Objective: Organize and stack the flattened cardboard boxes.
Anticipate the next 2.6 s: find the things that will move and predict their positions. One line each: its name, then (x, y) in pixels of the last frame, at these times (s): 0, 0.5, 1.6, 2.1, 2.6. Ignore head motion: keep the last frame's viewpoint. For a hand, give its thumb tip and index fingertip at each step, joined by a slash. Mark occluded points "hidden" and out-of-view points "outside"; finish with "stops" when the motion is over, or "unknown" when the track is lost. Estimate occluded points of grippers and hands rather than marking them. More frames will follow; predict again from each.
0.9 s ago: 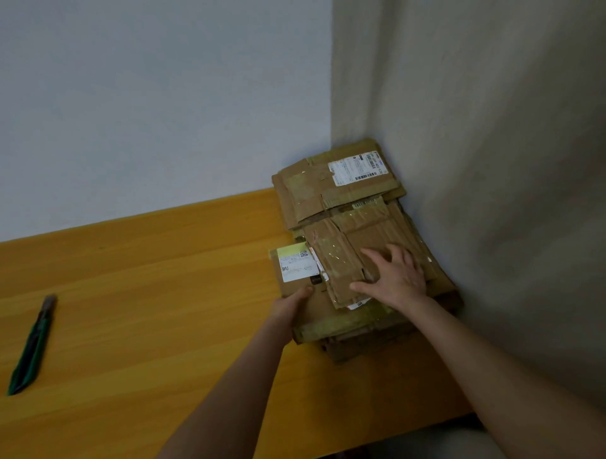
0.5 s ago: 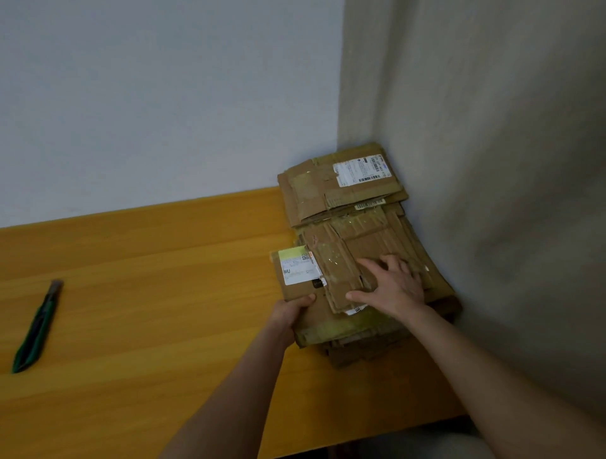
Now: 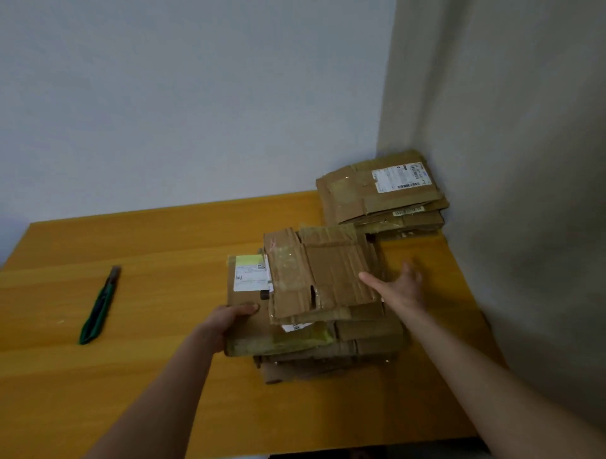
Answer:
stack of flattened cardboard boxes with a yellow-and-white label: (312, 296) (243, 263) (247, 212) (249, 212) (253, 215)
left hand: (260, 311)/(253, 313) (198, 269)/(193, 277) (259, 269)/(262, 223) (264, 217)/(232, 180) (254, 258)/(260, 209)
right hand: (359, 272)/(402, 258) (278, 247)/(312, 243) (261, 252)/(277, 203) (263, 247)/(277, 195) (277, 261)/(270, 206)

